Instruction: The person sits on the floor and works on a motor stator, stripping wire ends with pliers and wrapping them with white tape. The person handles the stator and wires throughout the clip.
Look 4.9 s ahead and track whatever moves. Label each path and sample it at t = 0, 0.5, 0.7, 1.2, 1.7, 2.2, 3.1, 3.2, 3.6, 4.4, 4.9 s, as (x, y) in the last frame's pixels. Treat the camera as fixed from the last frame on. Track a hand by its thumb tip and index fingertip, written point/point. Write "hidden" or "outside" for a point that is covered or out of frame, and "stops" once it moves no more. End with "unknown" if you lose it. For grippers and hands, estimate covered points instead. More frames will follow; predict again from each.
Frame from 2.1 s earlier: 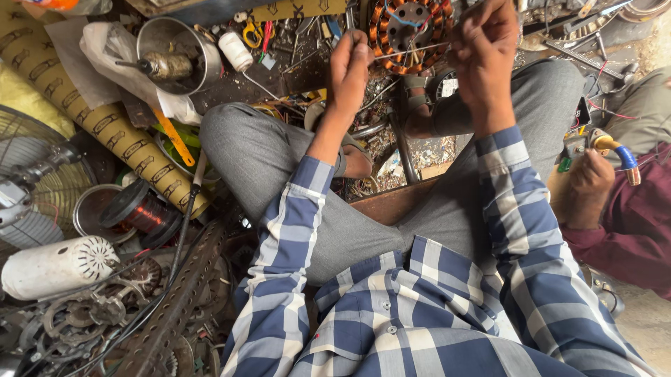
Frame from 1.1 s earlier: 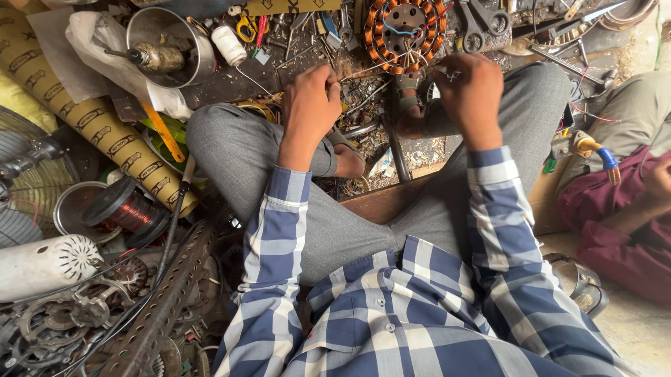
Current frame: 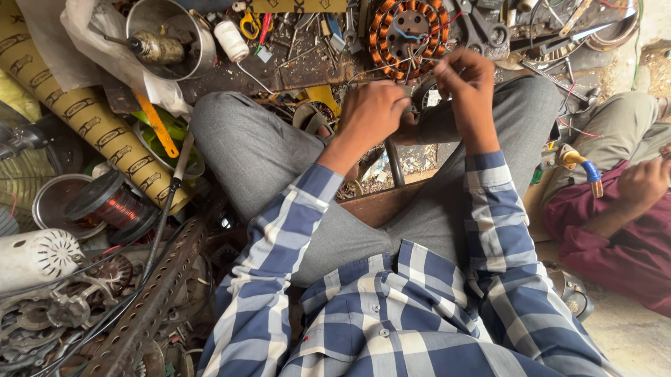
copper-wound motor stator with lead wires: (409, 35) (416, 34) (414, 37) (410, 44) (401, 67) (402, 69) (407, 78) (407, 78) (404, 75) (405, 77) (390, 71)
left hand: (407, 98)/(402, 99) (430, 55)/(431, 28) (428, 53)/(426, 33) (425, 53)/(421, 29) (414, 79)/(409, 55) (415, 82)/(409, 57) (413, 88)/(410, 60) (413, 87)/(411, 60) (415, 88)/(412, 63) (420, 89)/(416, 60) (409, 77)/(401, 54)
right hand: (434, 66)/(439, 71) (436, 46)/(440, 43) (435, 46)/(439, 45) (423, 54)/(431, 48) (432, 85)/(437, 75) (417, 77)/(421, 65) (417, 99)/(421, 73) (425, 97)/(421, 72) (434, 117)/(428, 89) (416, 101)/(416, 78) (436, 93)/(447, 79)

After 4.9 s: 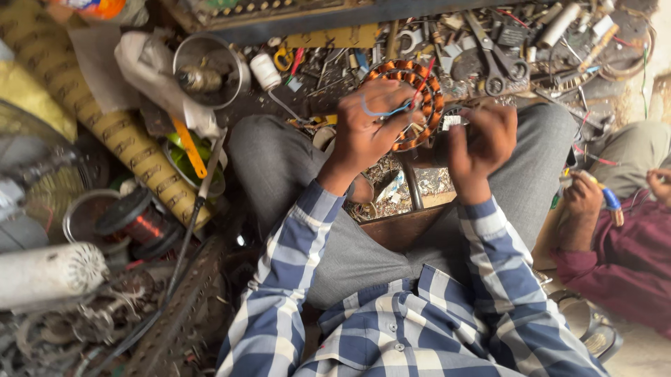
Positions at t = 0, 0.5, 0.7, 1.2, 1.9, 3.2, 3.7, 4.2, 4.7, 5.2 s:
copper-wound motor stator with lead wires: (402, 104) (388, 111) (387, 113) (389, 115) (384, 114) (379, 114) (377, 116) (380, 115) (401, 122) (406, 125)
left hand: (420, 114)/(414, 93) (412, 111)/(400, 89) (410, 113)/(399, 91) (411, 115)/(401, 91) (409, 114)/(398, 92) (407, 117)/(399, 93) (406, 117)/(399, 94) (406, 118)/(397, 94) (415, 127)/(402, 103) (420, 133)/(410, 111)
right hand: (443, 126)/(454, 114) (401, 150)/(408, 141) (417, 131)/(427, 126) (412, 121)/(422, 118) (409, 143)/(415, 140) (399, 149)/(405, 137) (399, 148)/(401, 135) (404, 143)/(409, 129) (401, 150)/(407, 130) (415, 141)/(404, 126)

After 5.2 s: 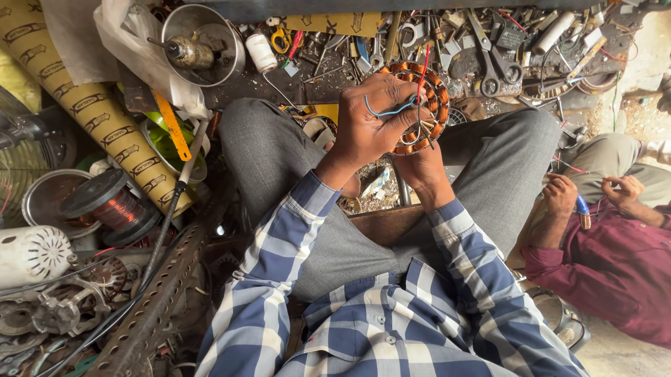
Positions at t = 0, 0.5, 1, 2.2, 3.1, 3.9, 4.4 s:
copper-wound motor stator with lead wires: (408, 107) (406, 107) (405, 106) (395, 80) (397, 72) (427, 48) (430, 47)
left hand: (427, 113)/(418, 89) (430, 116)/(421, 89) (433, 117)/(425, 93) (408, 77)/(406, 62) (411, 74)/(411, 56) (431, 61)/(440, 47) (429, 59)/(439, 35)
right hand: (413, 125)/(402, 110) (418, 120)/(399, 112) (412, 125)/(429, 105) (460, 66)/(462, 62) (422, 108)/(426, 104) (418, 128)/(427, 126) (428, 118)/(434, 112)

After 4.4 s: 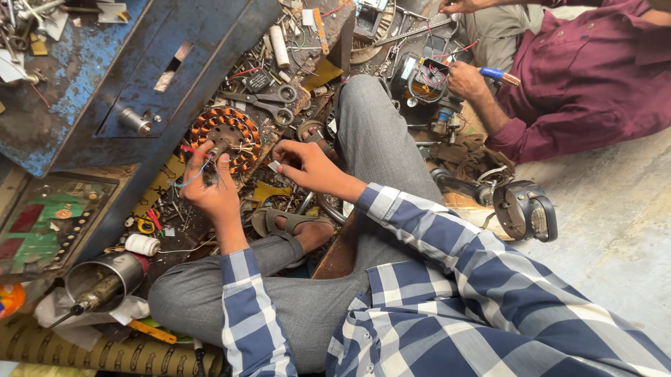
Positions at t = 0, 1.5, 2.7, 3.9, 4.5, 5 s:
small piece of white tape: (276, 167) (261, 223) stops
left hand: (225, 154)/(207, 143) (257, 224)/(255, 225) stops
right hand: (278, 168)/(279, 160) (273, 221)/(271, 223) (267, 222)/(270, 222) (268, 224)/(268, 221) (266, 222)/(265, 223) (267, 219)/(271, 217)

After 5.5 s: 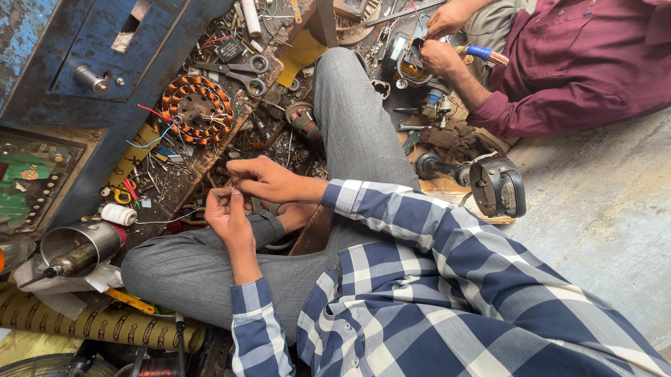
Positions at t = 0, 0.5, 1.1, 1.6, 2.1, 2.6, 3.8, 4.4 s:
large metal scissors: (236, 71) (236, 71) (236, 71) (236, 71) (236, 71) (242, 39) (272, 179) (281, 181)
small piece of white tape: (235, 186) (234, 186) (238, 188) (240, 190) (230, 179) (221, 178) (217, 168) (216, 173)
left hand: (236, 189)/(235, 192) (233, 188)/(233, 191) (237, 189)/(237, 191) (242, 188)/(244, 190) (224, 183)/(230, 180) (225, 179)/(218, 172) (219, 175)/(216, 169) (218, 179)/(212, 172)
right hand: (237, 184)/(242, 184) (243, 185)/(235, 183) (246, 185)/(245, 185) (241, 183)/(241, 181) (240, 119)/(229, 103) (259, 38)/(232, 24) (282, 204)/(278, 193) (292, 207)/(283, 193)

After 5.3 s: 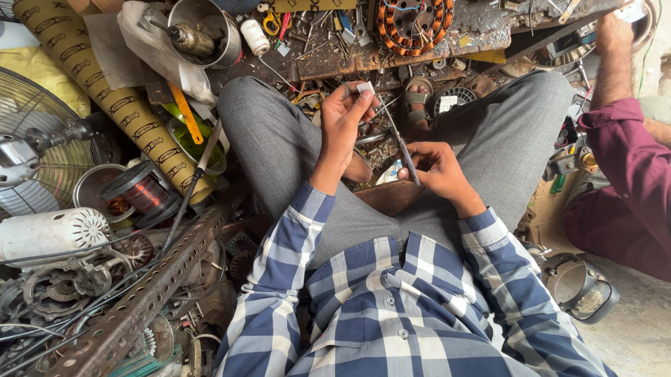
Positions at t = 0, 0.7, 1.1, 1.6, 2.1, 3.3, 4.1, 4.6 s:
large metal scissors: (402, 143) (399, 144) (405, 145) (395, 170) (401, 134) (390, 99) (401, 94) (406, 101)
small piece of white tape: (366, 89) (370, 89) (367, 93) (343, 115) (324, 96) (376, 123) (378, 116) (383, 117)
left hand: (368, 95)/(371, 89) (368, 95)/(373, 90) (365, 91)/(372, 95) (338, 108)/(339, 106) (319, 89)/(321, 101) (373, 128)/(371, 126) (372, 121)/(375, 119) (383, 122)/(384, 118)
right hand: (399, 175)/(396, 157) (396, 173)/(393, 153) (401, 175)/(398, 157) (396, 182)/(397, 161) (405, 171)/(406, 148) (392, 139)/(395, 116) (399, 133)/(403, 110) (404, 130)/(407, 110)

